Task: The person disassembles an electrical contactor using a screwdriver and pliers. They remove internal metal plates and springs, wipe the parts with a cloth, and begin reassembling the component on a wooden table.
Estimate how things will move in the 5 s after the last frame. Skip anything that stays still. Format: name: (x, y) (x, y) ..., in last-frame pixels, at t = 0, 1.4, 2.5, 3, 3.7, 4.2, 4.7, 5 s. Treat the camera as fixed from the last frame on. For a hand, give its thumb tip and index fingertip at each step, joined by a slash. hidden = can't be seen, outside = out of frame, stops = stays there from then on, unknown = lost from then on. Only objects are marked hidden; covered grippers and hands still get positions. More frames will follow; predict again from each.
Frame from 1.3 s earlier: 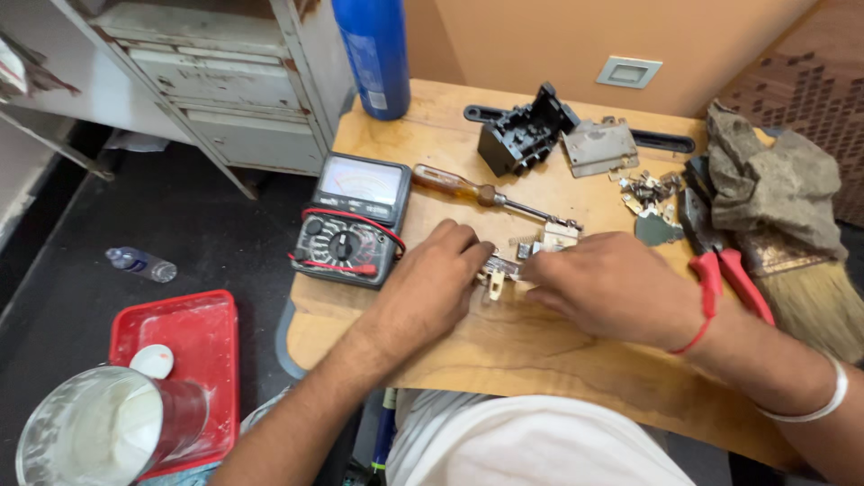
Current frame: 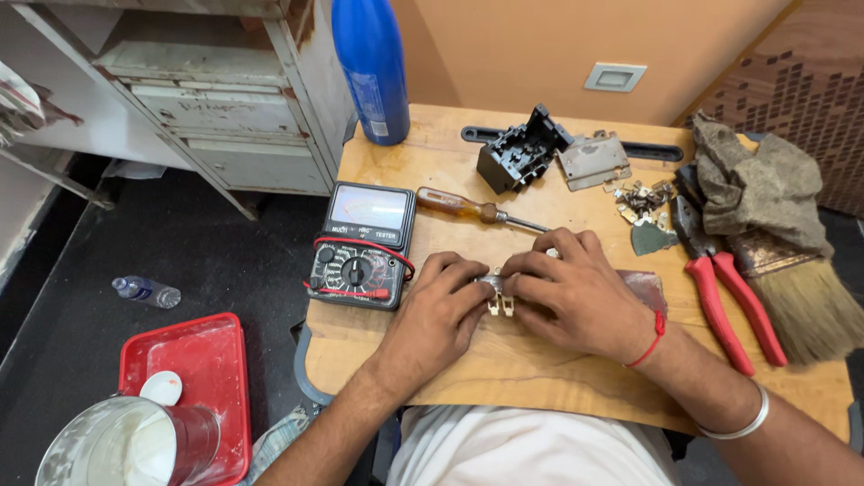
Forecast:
black plastic contactor housing: (522, 151) (539, 168) (559, 176) stops
metal contact bar with cream prongs: (497, 292) (506, 297) (526, 283) (566, 275) (589, 252) (591, 227) (597, 200) (596, 183)
left hand: (483, 311)/(491, 289) (479, 317)/(484, 282) (485, 304)/(497, 267) (511, 276)/(547, 243) (565, 272)/(574, 242) (597, 257)/(598, 232) (619, 226)/(619, 223) (630, 212)/(633, 201)
right hand: (519, 311)/(508, 291) (550, 202)/(558, 140) (594, 217)/(598, 194) (585, 274)/(563, 261) (608, 271)/(600, 231) (623, 243)/(622, 211) (638, 210)/(637, 188) (651, 194)/(641, 170)

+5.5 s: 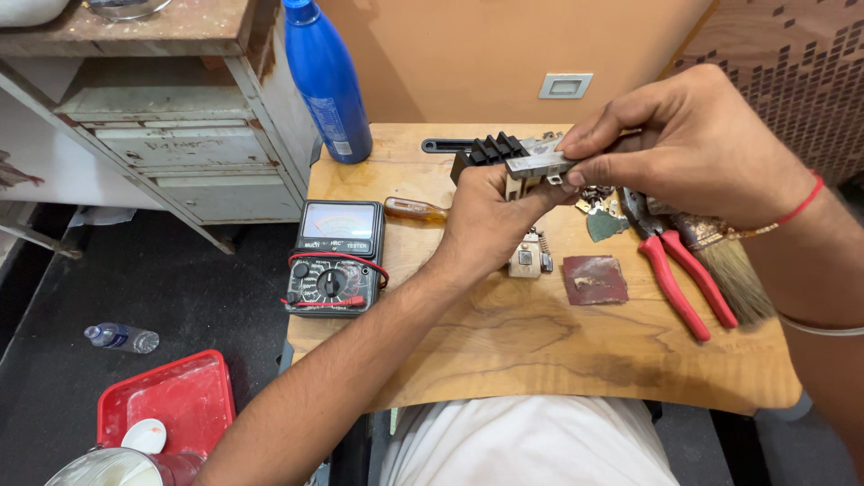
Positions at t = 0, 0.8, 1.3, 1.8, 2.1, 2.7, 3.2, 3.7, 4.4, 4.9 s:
black plastic contactor housing: (486, 154) (486, 154) (486, 154) (486, 154) (486, 154) (486, 154) (486, 154) (514, 164) (518, 145) (519, 145)
metal contact bar with cream prongs: (540, 169) (556, 159) (567, 145) (568, 146) (566, 148) (564, 155) (561, 189) (578, 191) (610, 147) (551, 101)
left hand: (570, 189)/(575, 180) (551, 175)/(548, 141) (543, 150)/(539, 119) (545, 151)/(543, 121) (548, 157)/(546, 126) (544, 164)/(545, 128) (553, 190)/(555, 163) (543, 150)/(514, 96) (516, 121)/(511, 135) (498, 131)/(496, 139)
right hand: (585, 169)/(576, 151) (595, 168)/(597, 152) (574, 186)/(580, 114) (559, 174)/(574, 136) (559, 172)/(573, 137) (616, 163)/(604, 131) (567, 199)/(566, 176) (597, 198)/(591, 175) (631, 150)/(627, 130) (584, 102)/(576, 85)

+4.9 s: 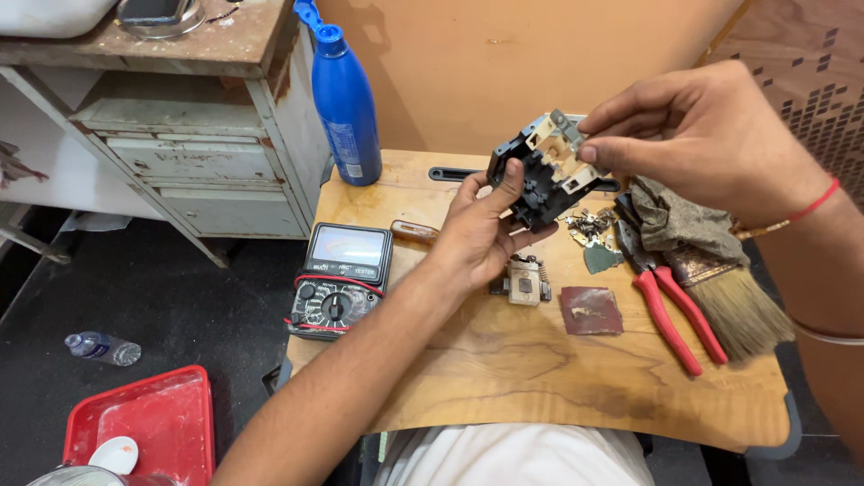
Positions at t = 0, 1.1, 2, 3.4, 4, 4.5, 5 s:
black plastic contactor housing: (537, 182) (535, 196) (534, 198) (530, 211) (514, 214) (501, 263) (501, 204)
metal contact bar with cream prongs: (564, 143) (544, 179) (545, 180) (548, 191) (575, 183) (611, 232) (604, 233)
left hand: (512, 165)/(507, 172) (512, 183)/(503, 184) (513, 191)/(502, 185) (526, 212)/(512, 205) (516, 214)/(501, 197) (491, 250)/(494, 256) (497, 197)/(492, 195)
right hand: (596, 147)/(588, 130) (564, 185)/(567, 170) (559, 192)/(568, 178) (560, 201)/(571, 195) (598, 204)/(602, 197) (631, 254)/(634, 245) (624, 251)/(626, 244)

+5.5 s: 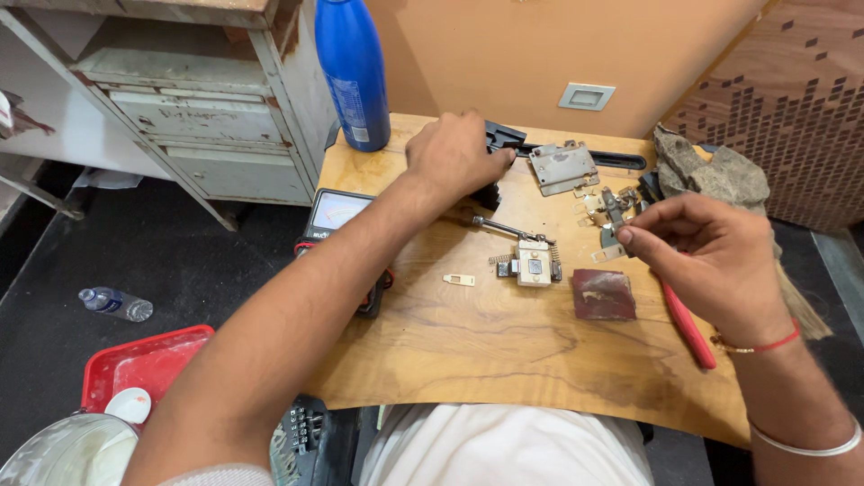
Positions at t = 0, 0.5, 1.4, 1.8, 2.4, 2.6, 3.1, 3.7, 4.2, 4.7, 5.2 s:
black plastic contactor housing: (494, 159) (474, 153) stops
metal contact bar with cream prongs: (609, 216) (598, 217) (585, 219) (587, 222) (589, 224) (600, 214) (620, 175) (620, 183) (609, 168) stops
small cream slotted prong: (459, 279) (470, 281) (572, 240) (576, 244) hidden hidden hidden hidden hidden hidden hidden
left hand: (508, 155)/(473, 137) (442, 293)/(456, 273) (576, 252)/(569, 247) (572, 252)/(568, 249) (575, 225)/(575, 174) (589, 214)/(602, 179) (599, 175)/(606, 144) (592, 175)/(609, 161) (578, 163)/(590, 138) (578, 164)/(588, 135) (565, 163)/(578, 131)
right hand: (631, 233)/(637, 224) (616, 231)/(622, 225) (611, 235)/(610, 226) (611, 234)/(609, 225) (619, 232)/(613, 222) (627, 225)/(619, 209) (621, 180)/(641, 156) (625, 183)/(640, 168) (621, 199)/(654, 141) (627, 184)/(650, 140) (637, 196)/(633, 194)

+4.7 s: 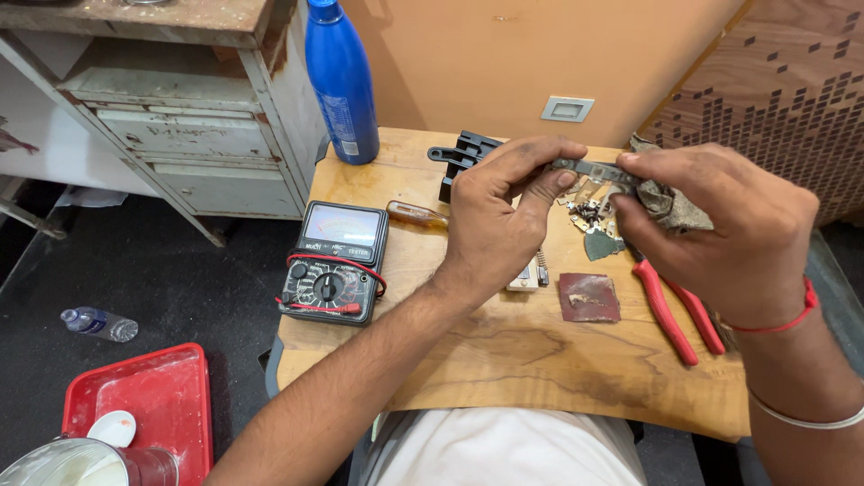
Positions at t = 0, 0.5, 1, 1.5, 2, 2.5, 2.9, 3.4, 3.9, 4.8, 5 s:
metal contact bar with cream prongs: (594, 175) (593, 176) (599, 179) (604, 179) (604, 181) (610, 189) (612, 188) (609, 191) (603, 190) (596, 189) (594, 198)
left hand: (568, 175)/(577, 149) (557, 175)/(568, 145) (566, 175)/(577, 159) (572, 177)/(584, 160) (572, 177)/(579, 159) (582, 192)/(590, 157) (579, 198)/(595, 162) (574, 188)/(590, 162) (570, 189)/(593, 162) (568, 186)/(584, 154) (567, 188)/(586, 160)
right hand: (614, 194)/(634, 153) (624, 205)/(619, 204) (633, 197)/(655, 152) (628, 191)/(641, 148) (619, 193)/(635, 166) (610, 198)/(620, 165) (624, 196)/(633, 167) (607, 197)/(626, 168) (594, 191)/(615, 170) (629, 195)/(618, 168) (623, 207)/(603, 177)

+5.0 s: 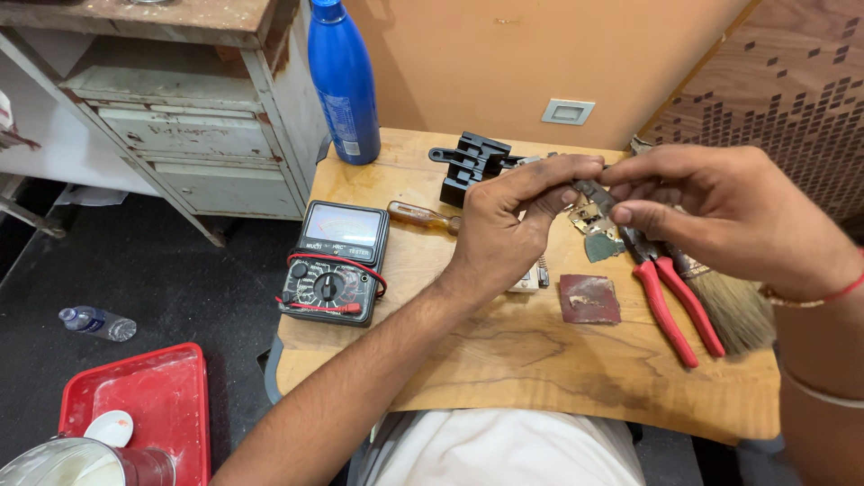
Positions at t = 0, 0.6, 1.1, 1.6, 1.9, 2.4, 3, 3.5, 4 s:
black plastic contactor housing: (471, 165) (471, 165) (490, 180) (578, 175) (551, 197) (537, 194) (532, 192) stops
metal contact bar with cream prongs: (598, 200) (596, 181) (583, 190) (671, 112) (589, 159) (562, 167) (551, 172) stops
left hand: (572, 190)/(591, 162) (494, 250)/(498, 153) (466, 209)/(495, 145) (600, 231)/(547, 138) (594, 240)/(519, 163) (582, 237)/(507, 166) (578, 227)/(506, 158) stops
right hand: (627, 209)/(607, 180) (619, 192)/(615, 177) (602, 197)/(596, 188) (701, 112)/(692, 89) (615, 169)/(607, 147) (583, 184)/(584, 164) (575, 188)/(574, 165) (570, 188)/(569, 166) (564, 188)/(568, 166)

